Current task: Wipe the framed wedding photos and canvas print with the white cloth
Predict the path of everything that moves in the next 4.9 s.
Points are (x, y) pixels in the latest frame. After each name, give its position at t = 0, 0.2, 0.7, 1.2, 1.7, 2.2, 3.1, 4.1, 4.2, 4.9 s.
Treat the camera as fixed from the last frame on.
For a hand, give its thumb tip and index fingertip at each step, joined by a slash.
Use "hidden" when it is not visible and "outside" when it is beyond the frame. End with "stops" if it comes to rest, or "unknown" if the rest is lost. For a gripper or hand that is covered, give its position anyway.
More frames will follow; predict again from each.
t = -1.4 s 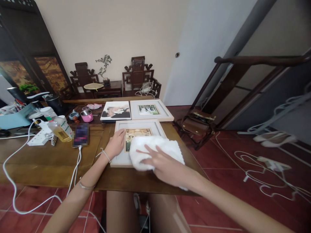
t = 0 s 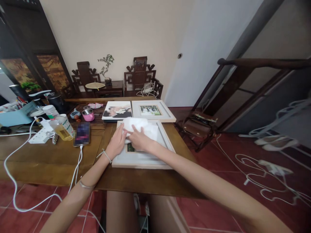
white fluffy cloth: (139, 130) (141, 140) (178, 148) (134, 124) (164, 122) (175, 149) (172, 159) (162, 151) (160, 136) (167, 167)
left hand: (126, 132)/(125, 124) (124, 132)/(125, 126) (123, 139)/(129, 132) (121, 141)/(131, 135) (120, 141)/(129, 133) (125, 137)/(129, 132) stops
right hand: (135, 142)/(125, 139) (137, 154)/(124, 151) (180, 163)/(162, 161) (134, 133)/(125, 130) (166, 130)/(153, 129) (186, 165)/(163, 160) (179, 177)/(155, 169) (164, 167)/(146, 159) (158, 148)/(144, 141) (172, 185)/(149, 178)

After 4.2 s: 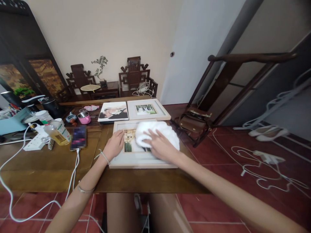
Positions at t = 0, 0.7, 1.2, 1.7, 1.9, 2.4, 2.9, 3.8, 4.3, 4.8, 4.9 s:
white fluffy cloth: (156, 135) (163, 165) (153, 122) (159, 165) (153, 136) (151, 137) (151, 139) (155, 143) (138, 138) (173, 147) (174, 147)
right hand: (154, 147)/(141, 141) (169, 182)/(147, 178) (148, 133)/(140, 127) (163, 182)/(143, 178) (151, 150)/(138, 144) (151, 150)/(137, 148) (148, 151)/(135, 145) (156, 154)/(140, 151) (132, 150)/(121, 147) (172, 163)/(157, 161) (174, 165)/(158, 161)

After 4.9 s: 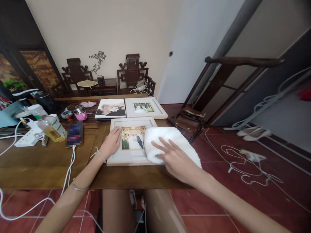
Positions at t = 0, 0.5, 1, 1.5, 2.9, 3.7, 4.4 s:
white fluffy cloth: (170, 145) (151, 157) (157, 148) (123, 119) (158, 126) (140, 158) (134, 147)
left hand: (120, 136)/(122, 129) (114, 138)/(121, 130) (114, 139)/(122, 129) (115, 138)/(123, 130) (114, 138)/(122, 131) (115, 138)/(122, 130) (117, 128)/(121, 127)
right hand: (170, 162)/(154, 158) (146, 176)/(133, 171) (159, 163)/(141, 157) (122, 128)/(115, 129) (158, 137)/(146, 134) (131, 176)/(123, 172) (124, 161)/(117, 157)

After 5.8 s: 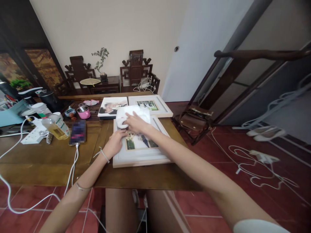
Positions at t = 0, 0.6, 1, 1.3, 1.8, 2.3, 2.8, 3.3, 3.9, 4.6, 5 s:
white fluffy cloth: (133, 117) (155, 114) (157, 133) (160, 148) (156, 125) (156, 130) (158, 142) (154, 121) (159, 157) (155, 131) (156, 141)
left hand: (118, 140)/(129, 135) (116, 138)/(125, 130) (119, 137)/(125, 131) (118, 137)/(125, 129) (123, 134)/(125, 128) stops
right hand: (131, 125)/(123, 125) (161, 123)/(149, 122) (160, 145)/(148, 144) (166, 162)/(147, 157) (155, 136)/(144, 132) (153, 140)/(141, 134) (160, 156)/(144, 153) (151, 130)/(141, 124) (167, 171)/(145, 166) (158, 141)/(143, 137) (162, 153)/(142, 146)

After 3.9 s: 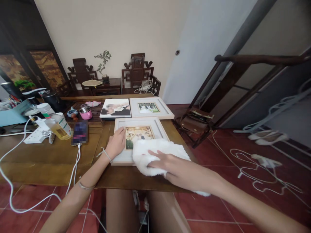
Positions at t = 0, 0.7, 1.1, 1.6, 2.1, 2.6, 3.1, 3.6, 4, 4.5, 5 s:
white fluffy cloth: (161, 159) (157, 133) (158, 143) (155, 131) (152, 137) (152, 141) (147, 132) (147, 137) (148, 132) (139, 136) (161, 145)
left hand: (124, 136)/(127, 130) (124, 136)/(127, 129) (124, 136)/(127, 130) (124, 136)/(127, 129) (124, 137)/(127, 129) (124, 136)/(127, 129) (124, 136)/(127, 129) (123, 137)/(127, 129) (125, 135)/(127, 128) (122, 129)/(123, 124) (121, 134)/(125, 129)
right hand: (169, 173)/(146, 168) (159, 143)/(145, 139) (163, 155)/(144, 148) (158, 141)/(141, 140) (154, 147)/(137, 143) (154, 151)/(135, 150) (145, 142)/(132, 137) (148, 147)/(132, 147) (146, 141)/(132, 138) (137, 147)/(124, 146) (164, 156)/(145, 158)

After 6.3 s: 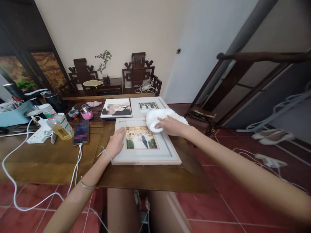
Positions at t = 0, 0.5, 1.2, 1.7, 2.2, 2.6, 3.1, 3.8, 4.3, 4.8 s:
white fluffy cloth: (164, 120) (174, 140) (179, 153) (157, 153) (158, 154) (151, 147) (140, 131) (165, 138) (133, 120) (170, 110)
left hand: (119, 139)/(127, 129) (119, 138)/(128, 130) (120, 137)/(127, 129) (120, 137)/(127, 129) (120, 137)/(127, 129) (124, 135)/(128, 129) (123, 128)/(123, 121) (127, 136)/(131, 132) (120, 139)/(130, 132) (120, 137)/(127, 130)
right hand: (169, 127)/(155, 130) (180, 152)/(161, 149) (186, 167)/(163, 162) (156, 169)/(141, 165) (152, 171)/(139, 165) (148, 161)/(133, 155) (133, 145)/(122, 140) (170, 152)/(151, 146) (133, 130)/(125, 129) (172, 117)/(161, 116)

